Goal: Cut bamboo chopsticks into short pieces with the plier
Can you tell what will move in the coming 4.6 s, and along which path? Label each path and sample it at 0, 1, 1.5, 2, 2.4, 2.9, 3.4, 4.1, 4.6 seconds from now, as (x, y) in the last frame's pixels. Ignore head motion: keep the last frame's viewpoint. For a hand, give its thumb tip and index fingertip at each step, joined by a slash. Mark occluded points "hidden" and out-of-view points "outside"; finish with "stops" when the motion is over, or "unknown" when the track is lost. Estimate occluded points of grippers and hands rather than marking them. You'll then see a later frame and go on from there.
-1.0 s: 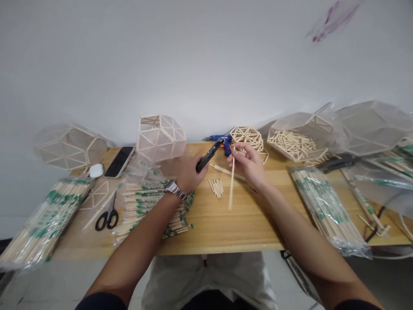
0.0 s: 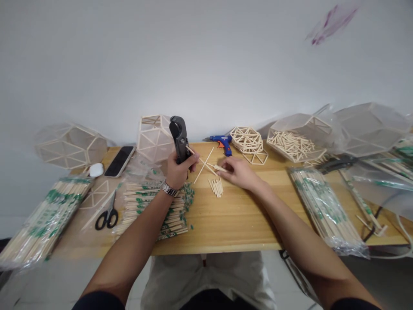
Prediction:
black cutting pliers: (179, 139) (163, 134) (165, 135) (192, 144) (205, 156) (211, 160) (211, 162) stops
bamboo chopstick: (203, 163) (195, 153) (197, 154) (215, 143) (215, 136) (209, 138) (206, 141) (206, 143) (206, 144)
bamboo measuring guide stick: (226, 172) (234, 174) (236, 175) (236, 168) (234, 163) (231, 159) stops
left hand: (199, 154)/(195, 155) (190, 147)/(185, 146) (190, 145)/(185, 146) (204, 155)/(201, 155) (207, 162)/(205, 158) (207, 168)/(207, 162) (205, 169)/(208, 161) stops
right hand: (218, 172)/(221, 169) (225, 168)/(225, 168) (225, 169)/(223, 168) (232, 162)/(227, 161) (232, 159)/(228, 157) (228, 159)/(225, 160) (226, 160)/(226, 164) (227, 162)/(227, 166) (227, 164)/(227, 169)

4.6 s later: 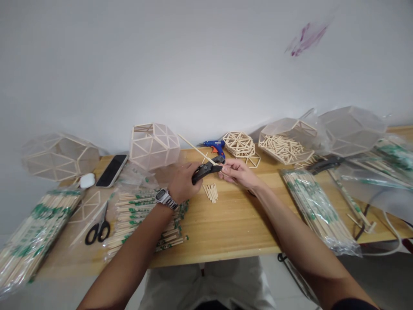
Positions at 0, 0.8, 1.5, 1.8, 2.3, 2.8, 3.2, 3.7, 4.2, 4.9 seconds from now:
black cutting pliers: (206, 170) (206, 169) (206, 169) (206, 169) (198, 160) (204, 167) stops
bamboo chopstick: (199, 151) (198, 149) (198, 150) (198, 149) (190, 141) (205, 151) (205, 151) stops
left hand: (199, 178)/(204, 168) (199, 177)/(203, 170) (201, 177)/(204, 169) (200, 177)/(203, 170) (199, 165)/(196, 159) (206, 170)/(196, 177) (207, 170)/(197, 180) (207, 171)/(198, 178) stops
right hand: (221, 169)/(221, 175) (220, 168)/(219, 173) (220, 169)/(219, 174) (219, 168)/(220, 174) (217, 169)/(219, 170) (218, 171)/(215, 167) (212, 170)/(215, 170) (212, 168)/(217, 171) stops

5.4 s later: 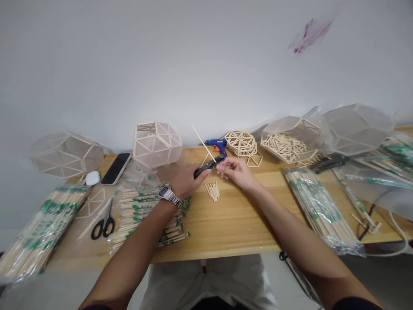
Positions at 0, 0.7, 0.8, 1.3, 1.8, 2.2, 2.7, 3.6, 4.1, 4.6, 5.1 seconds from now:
black cutting pliers: (208, 166) (209, 166) (209, 166) (209, 167) (209, 169) (210, 171) (210, 172) (210, 175) stops
bamboo chopstick: (206, 147) (206, 147) (206, 147) (206, 148) (207, 150) (207, 152) (207, 152) (216, 157) stops
left hand: (209, 170)/(200, 177) (209, 170)/(199, 175) (209, 171)/(199, 174) (209, 172)/(200, 175) (210, 173)/(201, 176) (210, 176)/(202, 178) (210, 176)/(202, 178) (214, 179)/(200, 182) stops
right hand: (216, 167)/(218, 170) (215, 169)/(220, 171) (215, 169)/(220, 172) (216, 171)/(220, 173) (218, 173)/(219, 174) (221, 177)/(221, 178) (220, 177)/(220, 178) (216, 168)/(216, 169) stops

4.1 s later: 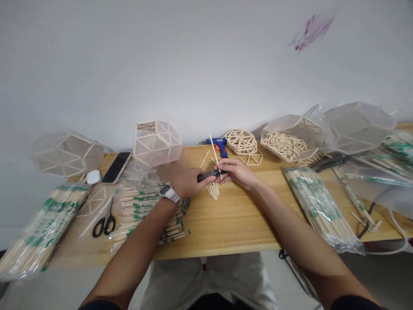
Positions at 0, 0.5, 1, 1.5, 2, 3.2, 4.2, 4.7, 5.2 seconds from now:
black cutting pliers: (210, 174) (210, 175) (210, 175) (204, 161) (194, 152) (206, 162) (208, 164) stops
bamboo chopstick: (216, 156) (216, 158) (215, 156) (228, 144) (206, 169) (197, 173) stops
left hand: (214, 177)/(201, 182) (214, 177)/(200, 183) (214, 177)/(199, 183) (207, 166)/(195, 176) (207, 164)/(199, 163) (199, 172)/(203, 166) stops
right hand: (216, 167)/(217, 168) (215, 167)/(216, 169) (215, 168)/(216, 169) (224, 155)/(225, 157) (213, 183)/(216, 185) (216, 173)/(217, 164) (216, 166)/(219, 166) stops

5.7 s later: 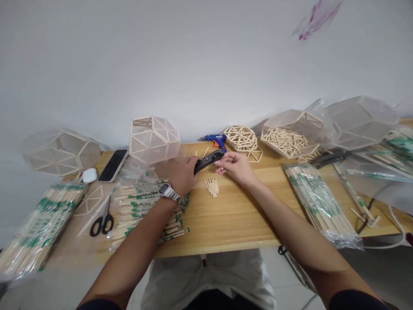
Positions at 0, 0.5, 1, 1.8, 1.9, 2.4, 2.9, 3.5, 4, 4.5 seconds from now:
short bamboo piece: (217, 162) (217, 162) (217, 162) (218, 162) (218, 162) (217, 161) (223, 153) (150, 120) (176, 104) (222, 188)
right hand: (214, 163)/(220, 163) (214, 162)/(219, 162) (214, 163)/(220, 164) (214, 163)/(221, 163) (214, 163)/(221, 163) (214, 162)/(218, 161) (221, 151)/(223, 150) (143, 113)/(153, 115) (170, 97)/(173, 90) (215, 182)/(222, 183)

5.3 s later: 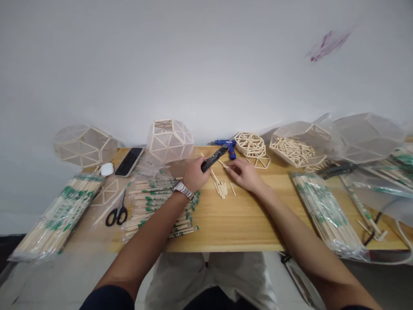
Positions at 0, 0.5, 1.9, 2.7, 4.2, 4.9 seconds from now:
black cutting pliers: (214, 158) (209, 157) (215, 162) (213, 158) (221, 165) (220, 166)
bamboo chopstick: (210, 169) (211, 155) (217, 155) (232, 144) (223, 154) (224, 154)
bamboo measuring guide stick: (232, 171) (240, 176) (240, 175) (242, 164) stops
left hand: (208, 167)/(210, 163) (207, 165)/(209, 151) (208, 169)/(215, 154) (204, 168)/(209, 157) (206, 175)/(218, 163) (205, 177)/(215, 166)
right hand: (227, 168)/(226, 166) (229, 166)/(228, 166) (228, 170)/(226, 169) (239, 158)/(235, 156) (233, 166)/(233, 173) (233, 168)/(232, 173)

